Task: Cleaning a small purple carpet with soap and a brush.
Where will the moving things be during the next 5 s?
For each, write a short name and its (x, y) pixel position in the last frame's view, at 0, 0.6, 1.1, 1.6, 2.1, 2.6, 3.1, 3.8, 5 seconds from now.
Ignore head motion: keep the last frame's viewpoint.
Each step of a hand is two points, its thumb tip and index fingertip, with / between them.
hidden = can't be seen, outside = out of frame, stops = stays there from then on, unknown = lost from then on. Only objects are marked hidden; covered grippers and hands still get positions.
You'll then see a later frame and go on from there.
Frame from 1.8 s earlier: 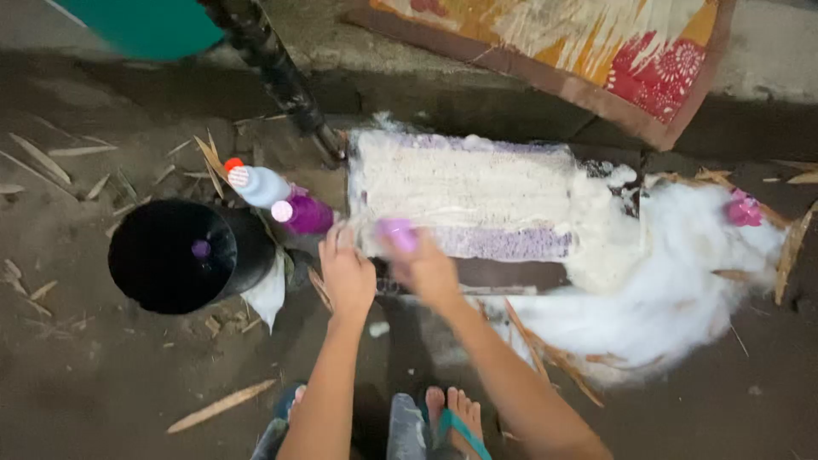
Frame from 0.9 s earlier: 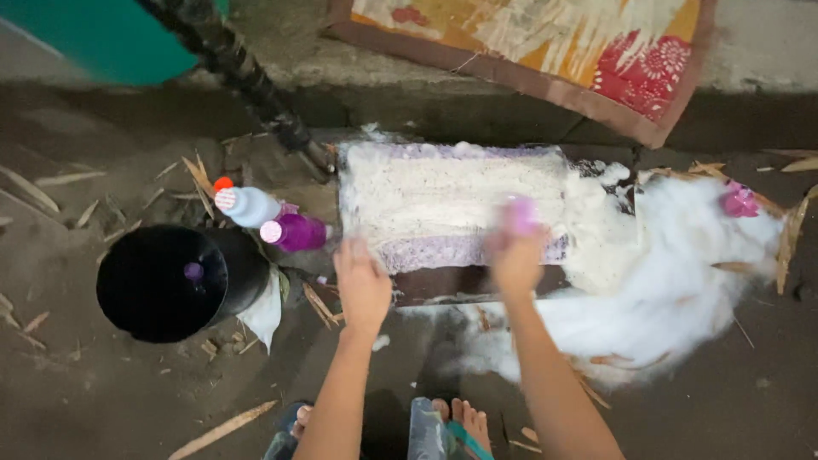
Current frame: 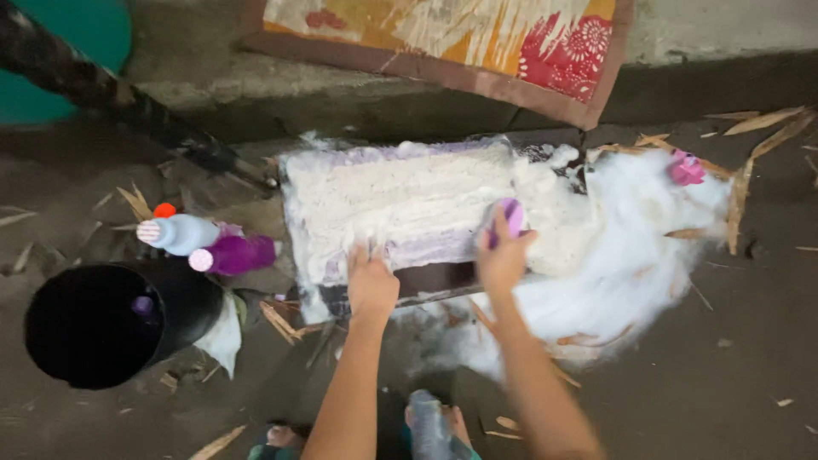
small purple striped carpet: (403, 211) (400, 212) (405, 217) (426, 252) (408, 231) stops
lilac scrub brush: (507, 220) (505, 225) (532, 214) (577, 191) (510, 149) (413, 216) (493, 208) (316, 223) (289, 232)
purple bottle: (236, 254) (236, 254) (236, 254) (236, 254) (236, 254) (236, 254) (236, 254) (236, 254) (406, 240)
left hand: (383, 270)/(377, 243) (337, 277)/(309, 262) (311, 271)/(300, 254) (287, 274)/(269, 253) (317, 251)/(294, 238) (364, 259)/(331, 213) (377, 265)/(348, 220) (300, 276)/(298, 268) (294, 245)/(303, 244)
right hand: (476, 238)/(487, 204) (491, 238)/(533, 215) (523, 229)/(528, 219) (572, 202)/(567, 197) (495, 151)/(503, 146) (403, 238)/(419, 218) (461, 226)/(465, 194) (303, 265)/(293, 225) (428, 268)/(428, 240)

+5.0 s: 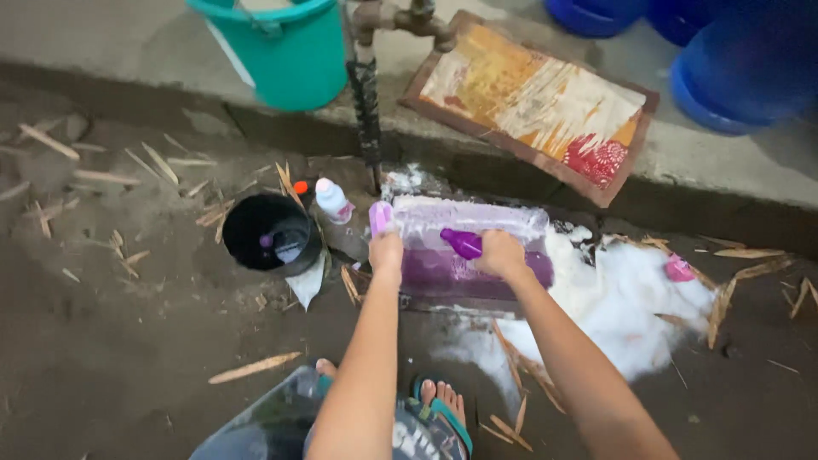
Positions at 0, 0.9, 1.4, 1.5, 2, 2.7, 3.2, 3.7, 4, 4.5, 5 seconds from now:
purple bottle: (465, 243) (470, 244) (492, 248) (499, 256) (507, 258) (534, 267) (558, 268) (587, 272) (598, 270) (608, 277) (613, 289)
left hand: (391, 230)/(391, 235) (389, 247)/(392, 239) (389, 241)/(403, 240) (394, 244)/(405, 242) (409, 242)/(418, 239) (423, 239)/(435, 241) (441, 236)/(451, 238) (449, 232)/(461, 238) stops
right hand: (474, 266)/(478, 250) (486, 265)/(484, 243) (503, 270)/(506, 244) (511, 270)/(513, 242) (518, 277)/(521, 249) (542, 286)/(547, 260) (570, 285)/(572, 269) (591, 290)/(599, 270) (605, 291)/(609, 275) (618, 294)/(622, 278) (613, 311)/(621, 296)

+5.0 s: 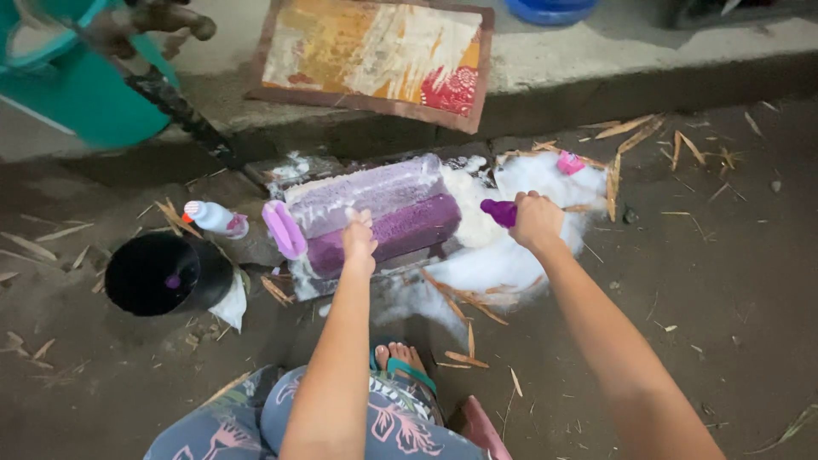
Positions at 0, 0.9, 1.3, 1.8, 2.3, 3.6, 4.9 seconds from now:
purple bottle: (504, 212) (497, 226) (465, 228) (451, 227) (427, 229) (351, 253) (396, 242)
left hand: (351, 209)/(369, 211) (351, 215)/(369, 219) (330, 224)/(349, 226) (315, 234)/(337, 235) (309, 244)/(328, 241) (290, 259)/(298, 254) (302, 243)/(323, 241)
right hand: (514, 232)/(517, 215) (515, 236)/(513, 223) (479, 244)/(479, 224) (468, 238)/(466, 222) (447, 228)/(438, 219) (376, 264)/(361, 241) (418, 249)/(409, 231)

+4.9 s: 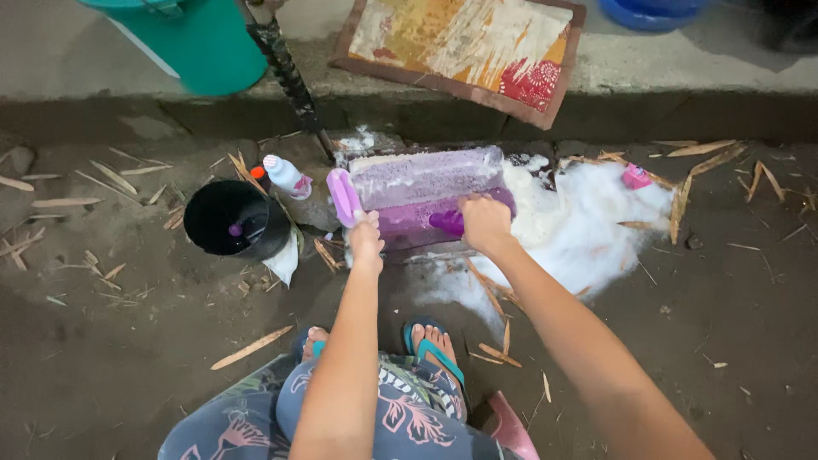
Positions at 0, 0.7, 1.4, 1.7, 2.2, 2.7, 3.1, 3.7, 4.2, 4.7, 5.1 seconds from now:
purple bottle: (451, 222) (445, 235) (502, 229) (510, 235) (545, 232) (526, 233) (518, 221) (466, 195) (370, 213) (296, 183) (295, 167)
white bottle with pink label: (288, 178) (288, 178) (288, 178) (288, 178) (288, 178) (288, 178) (288, 178) (288, 178) (288, 178) (288, 178) (271, 196)
left hand: (359, 211)/(377, 213) (360, 210)/(378, 212) (381, 198)/(398, 202) (391, 196)/(409, 201) (393, 197)/(410, 204) (401, 196)/(416, 202) (398, 197)/(413, 201) (364, 212)/(364, 214) (318, 222)/(333, 225) (280, 227)/(290, 222) (269, 219)/(279, 212)
right hand: (472, 232)/(466, 213) (464, 246)/(457, 226) (510, 234)/(513, 226) (525, 236)/(521, 230) (557, 235)/(556, 227) (547, 234)/(543, 227) (536, 227)/(533, 218) (484, 206)/(484, 190) (365, 229)/(380, 207) (290, 197)/(299, 168) (270, 209)/(277, 178)

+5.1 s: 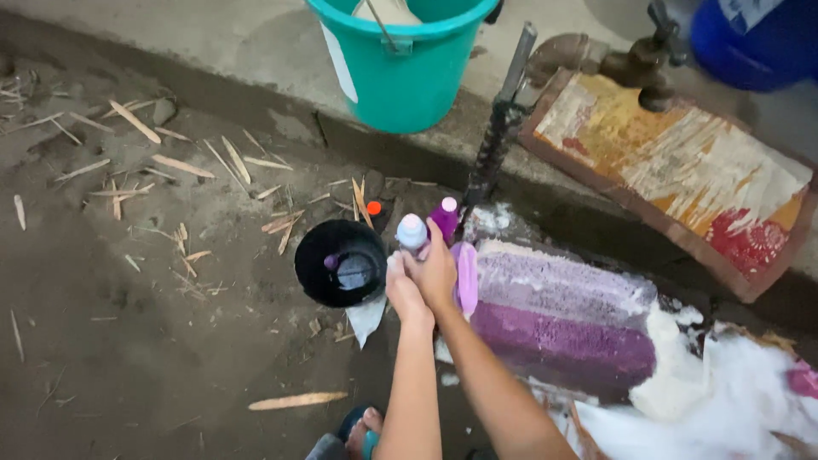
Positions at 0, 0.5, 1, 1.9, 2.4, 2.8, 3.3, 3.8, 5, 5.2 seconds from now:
white bottle with pink label: (413, 236) (501, 279) (580, 331) (616, 338) (630, 345) (644, 360) (658, 358) (687, 369) (771, 392) (778, 395)
left hand: (396, 257)/(405, 250) (437, 270)/(440, 280) (474, 302)/(474, 301) (511, 310)/(509, 314) (521, 317)/(519, 312) (520, 316)/(517, 309) (524, 313)/(522, 311) (537, 317)/(530, 311) (587, 333)/(583, 334) (588, 335)/(583, 336)
right hand: (406, 250)/(428, 221) (491, 290)/(518, 268) (588, 361)/(600, 344) (639, 370)/(640, 356) (654, 380)/(657, 360) (676, 381)/(676, 363) (683, 389)/(689, 370) (714, 399)/(713, 381) (789, 418)/(797, 412) (788, 417)/(801, 415)

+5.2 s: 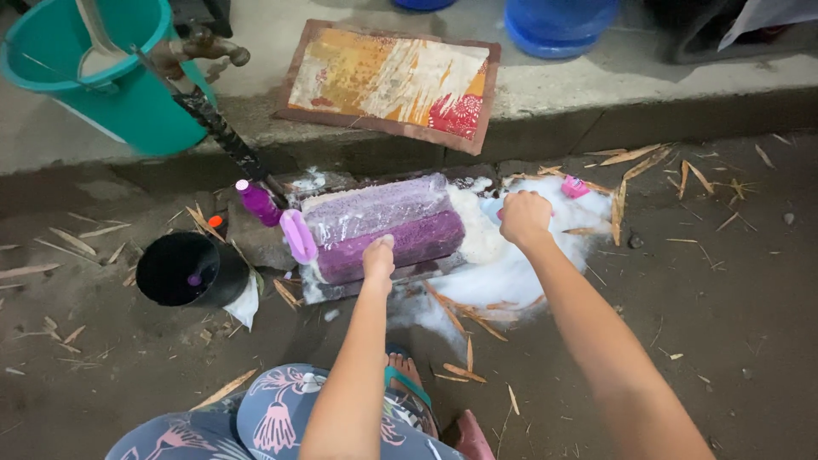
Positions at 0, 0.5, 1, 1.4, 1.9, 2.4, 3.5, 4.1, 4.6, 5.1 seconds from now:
white bottle with pink label: (496, 210) (470, 228) (380, 250) (375, 253) (396, 242) (391, 239) (395, 246) (416, 243) (432, 243) (463, 240)
left hand: (391, 237)/(394, 240) (372, 240)/(376, 244) (298, 261)/(308, 262) (295, 264)/(306, 263) (313, 259)/(315, 257) (311, 258)/(314, 258) (314, 258)/(316, 256) (327, 253)/(329, 249) (334, 249)/(338, 248) (348, 246)/(353, 245)
right hand: (505, 220)/(512, 214) (489, 238)/(494, 228) (402, 255)/(404, 245) (397, 254)/(395, 244) (416, 244)/(417, 238) (415, 242)/(412, 236) (409, 250)/(415, 242) (425, 247)/(433, 241) (451, 247)/(452, 243) (470, 248)/(477, 239)

